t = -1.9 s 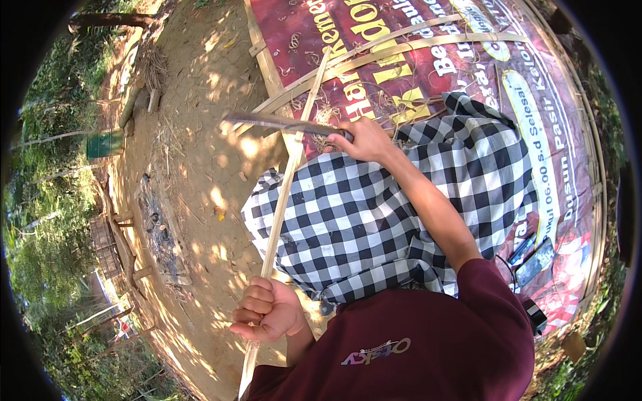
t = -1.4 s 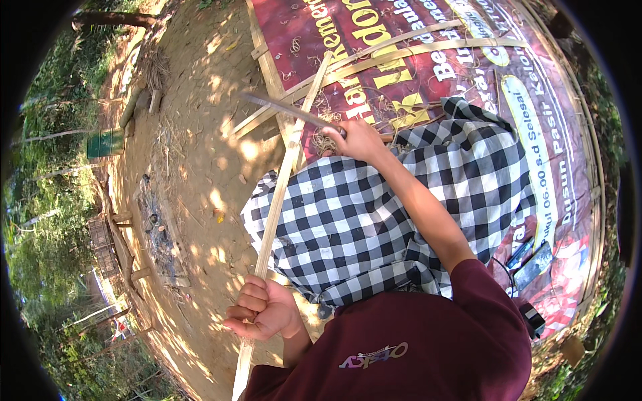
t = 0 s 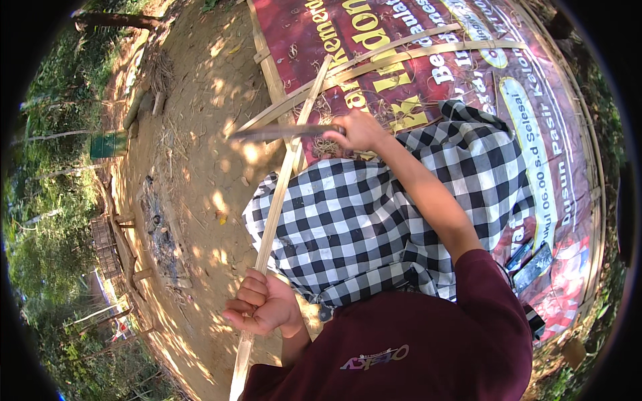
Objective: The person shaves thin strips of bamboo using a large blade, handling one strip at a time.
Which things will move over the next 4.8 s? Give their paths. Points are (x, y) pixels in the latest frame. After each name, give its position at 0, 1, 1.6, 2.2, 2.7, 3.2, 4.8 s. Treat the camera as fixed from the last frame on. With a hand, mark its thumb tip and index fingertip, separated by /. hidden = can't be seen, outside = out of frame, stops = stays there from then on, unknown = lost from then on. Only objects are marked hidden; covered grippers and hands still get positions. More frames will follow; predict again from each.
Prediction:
large steel machete: (299, 131) (298, 144) (328, 114) (309, 167) (312, 130) (305, 175) (328, 103)
long thin bamboo strip: (273, 219) (259, 204) (305, 197) (302, 187) (326, 191) (315, 195) (321, 186)
left hand: (219, 308)/(250, 309) (206, 295)/(227, 286) (304, 212)/(296, 208) (310, 195)/(314, 191) (327, 231)/(333, 234) (319, 230)/(323, 242) (320, 227)/(322, 238)
right hand: (325, 136)/(343, 129) (322, 150)/(343, 142) (354, 128)/(377, 132) (333, 173)/(351, 155) (341, 143)/(363, 134) (333, 182)/(344, 162) (354, 109)/(376, 93)

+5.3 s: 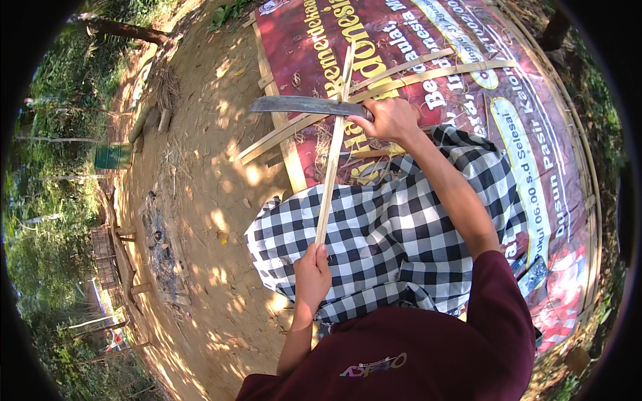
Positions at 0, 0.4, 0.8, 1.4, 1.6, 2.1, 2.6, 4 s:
large steel machete: (324, 106) (323, 97) (314, 166) (374, 54) (395, 47) (307, 108) (299, 179) (306, 180)
long thin bamboo strip: (326, 206) (323, 216) (313, 215) (320, 240) (286, 248) (292, 208) (309, 210) (307, 214)
left hand: (320, 249)/(321, 260) (319, 262)/(320, 271) (314, 266)/(315, 276) (311, 293)/(312, 300) (292, 291)/(295, 299) (295, 260)/(303, 266) (311, 263)/(314, 273) (310, 274)/(313, 286)
right hand: (347, 123)/(371, 116) (348, 125)/(372, 116) (341, 155)/(363, 137) (382, 78)/(400, 90) (399, 67)/(401, 88) (343, 137)/(358, 142) (330, 175)/(347, 154) (337, 167)/(352, 151)

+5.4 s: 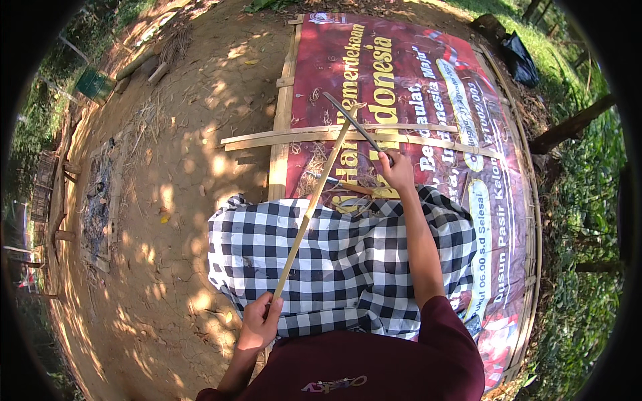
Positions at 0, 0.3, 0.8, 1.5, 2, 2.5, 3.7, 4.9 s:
large steel machete: (359, 127) (316, 226) (314, 221) (321, 170) (305, 197) (311, 197) (335, 137) (348, 131)
long thin bamboo strip: (293, 253) (291, 258) (294, 254) (296, 256) (287, 245) (289, 247) (295, 190) (224, 89)
left hand: (282, 298)/(281, 311) (284, 292)/(282, 306) (285, 291)/(282, 303) (284, 298)/(281, 310) (276, 293)/(276, 305) (273, 298)/(270, 312) (286, 244)/(282, 250) (331, 227)/(326, 224)
right hand: (371, 161)/(382, 167) (343, 209)/(350, 190) (340, 210)/(351, 194) (343, 193)/(354, 188) (337, 203)/(350, 192) (345, 194)/(362, 185) (348, 181)/(349, 185) (347, 180)/(346, 173)

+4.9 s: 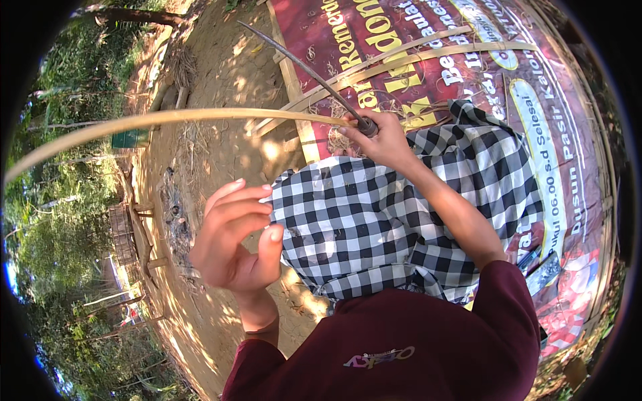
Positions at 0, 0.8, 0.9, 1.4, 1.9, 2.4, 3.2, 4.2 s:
large steel machete: (321, 81) (333, 62) (334, 61) (313, 104) (308, 171) (313, 153) (306, 162) (301, 173)
long thin bamboo strip: (186, 115) (256, 65) (238, 69) (172, 101) (324, 116) (313, 128) (309, 140) (307, 146)
left hand: (276, 202)/(266, 201) (278, 133)/(301, 144) (260, 134)/(286, 144) (217, 149)/(245, 155) (313, 181)/(324, 202) (305, 179)/(317, 200) (310, 212)/(321, 232) (306, 220)/(315, 242)
right hand: (342, 130)/(343, 123) (356, 118)/(354, 129) (361, 119)/(362, 127) (356, 137)/(367, 127) (342, 178)/(355, 150) (349, 156)/(373, 132) (343, 154)/(363, 136) (341, 157)/(357, 139)

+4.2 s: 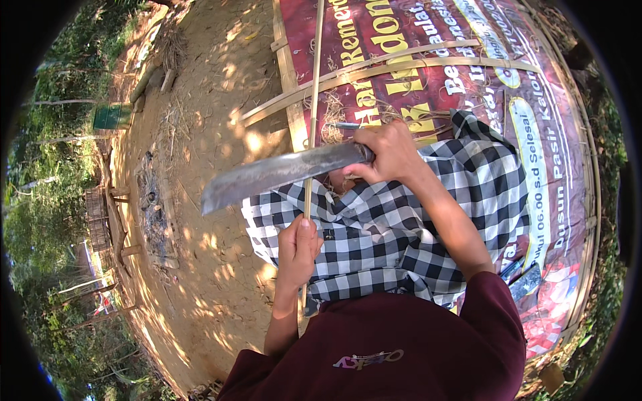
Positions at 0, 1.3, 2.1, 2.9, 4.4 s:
large steel machete: (301, 166) (319, 139) (314, 177) (313, 194) (319, 154)
long thin bamboo strip: (312, 138) (318, 162) (326, 149) (306, 150) (314, 173)
left hand: (304, 218)/(311, 242) (307, 236)/(312, 257) (310, 241)/(312, 261) (291, 235)/(299, 255) (305, 239)/(310, 258)
right hand: (347, 155)/(363, 137) (356, 147)/(374, 130) (358, 162)/(371, 141) (349, 181)/(361, 152) (357, 159)/(372, 138)

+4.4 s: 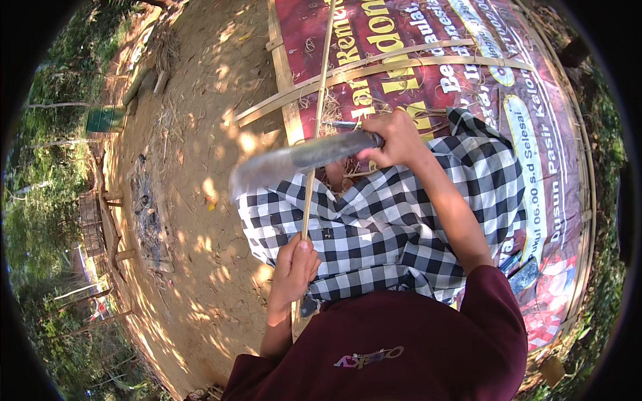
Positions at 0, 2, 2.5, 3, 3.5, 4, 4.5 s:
large steel machete: (315, 153) (355, 71) (359, 49) (357, 81) (380, 78) (314, 100) (285, 229)
long thin bamboo strip: (311, 172) (311, 193) (323, 155) (340, 145) (350, 150) (320, 143) (307, 132)
left hand: (303, 238)/(310, 258) (287, 283)/(288, 298) (306, 232)/(309, 249) (331, 207)/(337, 221) (326, 234)/(333, 239) (307, 212)/(319, 220) (293, 196)/(307, 201)
right hand: (353, 157)/(367, 136) (379, 94)/(392, 98) (375, 96)/(378, 117) (346, 138)/(345, 138) (357, 119)/(362, 123) (341, 142)/(343, 158) (326, 227)/(336, 199)

